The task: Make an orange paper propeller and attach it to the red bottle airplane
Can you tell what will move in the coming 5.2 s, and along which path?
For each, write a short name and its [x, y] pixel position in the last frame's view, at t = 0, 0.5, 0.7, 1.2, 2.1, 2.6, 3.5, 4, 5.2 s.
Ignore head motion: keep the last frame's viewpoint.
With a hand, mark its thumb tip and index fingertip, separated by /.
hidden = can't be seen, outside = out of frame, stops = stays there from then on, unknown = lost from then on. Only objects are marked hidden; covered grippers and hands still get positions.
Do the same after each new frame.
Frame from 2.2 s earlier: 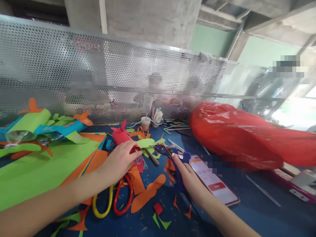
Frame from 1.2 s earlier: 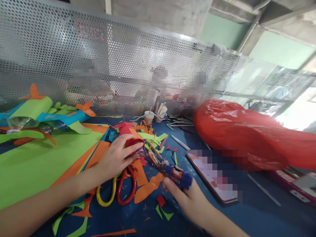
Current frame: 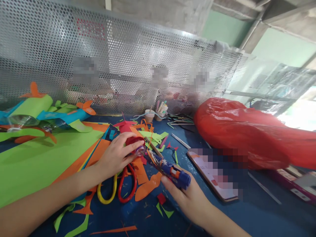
blue hot glue gun: [174, 174] [177, 173] [179, 172] [180, 169] [179, 169] [177, 172] [173, 175] [171, 175] [177, 172]
right hand: [161, 175]/[164, 183] [163, 172]/[168, 182] [163, 172]/[167, 181] [165, 171]/[167, 180] [166, 170]/[167, 180] [164, 173]/[166, 182] [160, 176]/[165, 188] [158, 176]/[166, 189] [165, 173]/[171, 184]

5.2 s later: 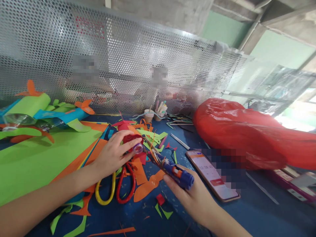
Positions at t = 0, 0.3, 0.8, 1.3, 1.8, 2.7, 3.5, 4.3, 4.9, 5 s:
blue hot glue gun: [177, 173] [174, 176] [180, 163] [170, 164] [169, 154] stops
orange paper propeller: [150, 184] [150, 184] [150, 184] [150, 184] [151, 185] [135, 166] [136, 160] stops
left hand: [135, 149]/[141, 139] [135, 149]/[141, 139] [134, 148]/[140, 140] [134, 151]/[140, 142] [134, 151]/[139, 143] [133, 156]/[142, 147] [131, 155]/[142, 147] [130, 156]/[142, 146] [132, 158]/[142, 147] [132, 159]/[143, 146]
right hand: [164, 174]/[170, 185] [161, 176]/[166, 187] [170, 163]/[174, 168] [176, 172]/[178, 165] [162, 177]/[157, 176] [145, 165]/[147, 165] [145, 157]/[148, 158] [145, 156]/[147, 158] [139, 160]/[147, 153] [139, 158]/[146, 153]

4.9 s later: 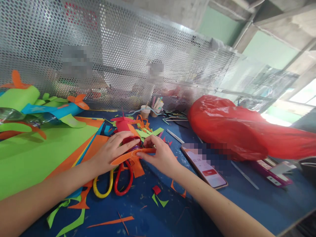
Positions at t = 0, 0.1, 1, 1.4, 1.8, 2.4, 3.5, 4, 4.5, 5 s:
red bottle airplane with green wings: [126, 132] [126, 132] [127, 133] [127, 132] [128, 133] [128, 133] [132, 140] [132, 140] [131, 136] [130, 139]
orange paper propeller: [133, 154] [133, 154] [133, 157] [134, 156] [133, 159] [134, 158] [135, 165] [134, 166] [139, 163] [140, 164]
left hand: [129, 153]/[140, 141] [130, 153]/[140, 141] [130, 156]/[142, 144] [130, 155]/[142, 144] [131, 157]/[143, 145] [131, 157]/[143, 145] [124, 148]/[133, 132] [124, 136]/[125, 134] [136, 164]/[135, 146] [132, 165]/[135, 157]
right hand: [136, 154]/[144, 147] [136, 153]/[143, 147] [134, 160]/[141, 151] [139, 158]/[144, 151] [138, 158]/[142, 153] [140, 157]/[142, 155] [140, 165]/[144, 160] [142, 165]/[141, 159] [144, 163]/[142, 158] [141, 168]/[139, 163]

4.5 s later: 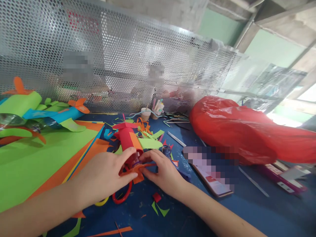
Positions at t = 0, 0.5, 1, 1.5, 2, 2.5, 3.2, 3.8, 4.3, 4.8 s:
red bottle airplane with green wings: [129, 140] [129, 143] [130, 144] [131, 143] [131, 144] [131, 143] [133, 141] [125, 144] [123, 149] [126, 142]
orange paper propeller: [137, 169] [139, 169] [139, 170] [138, 171] [141, 170] [142, 166] [138, 168] [144, 164] [143, 175] [155, 154]
left hand: [135, 170]/[134, 151] [130, 170]/[135, 162] [132, 171]/[136, 166] [132, 173]/[137, 164] [134, 169]/[137, 164] [134, 166]/[138, 162] unknown
right hand: [143, 168]/[141, 163] [140, 174]/[137, 168] [140, 174]/[139, 168] [141, 174]/[140, 166] [140, 173]/[140, 167] [140, 168]/[140, 165] [142, 167]/[144, 163] [147, 162]/[150, 157] [149, 165]/[147, 160] [156, 147]/[159, 138]

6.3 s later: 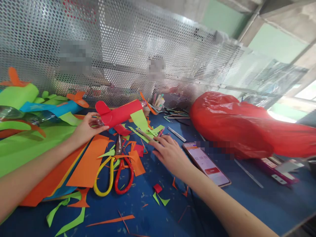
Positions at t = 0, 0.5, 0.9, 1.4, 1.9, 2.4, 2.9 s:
scissors with yellow and red handles: [116, 165] [115, 165] [141, 141] [135, 148] stops
off-white pen-like stick: [145, 134] [145, 134] [145, 134] [145, 134] [145, 134] [153, 142] [156, 138]
rectangular orange paper scrap: [137, 164] [133, 155] [141, 149] [150, 143] [151, 150] [152, 154] [152, 151]
right hand: [155, 150]/[150, 144] [128, 193]/[119, 177] [147, 156]/[143, 150] [145, 167]/[142, 166] [153, 150]/[152, 140] [153, 150]/[149, 144] [161, 140]/[160, 142]

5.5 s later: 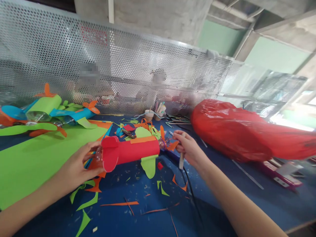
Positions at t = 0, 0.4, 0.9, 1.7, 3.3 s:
red bottle airplane with green wings: [134, 151] [136, 158] [132, 153] [129, 149] [130, 149]
orange paper propeller: [166, 142] [166, 153] [160, 147] [157, 143] [158, 145]
off-white pen-like stick: [182, 159] [188, 130] [176, 137] [154, 171] [156, 176]
left hand: [103, 162]/[102, 146] [107, 169]/[107, 153] [105, 164]/[103, 147] [104, 162]/[101, 147] [105, 161]/[104, 144]
right hand: [173, 133]/[176, 133] [183, 126]/[177, 131] [173, 128]/[171, 133] [145, 177]/[148, 177] [146, 183]/[149, 186]

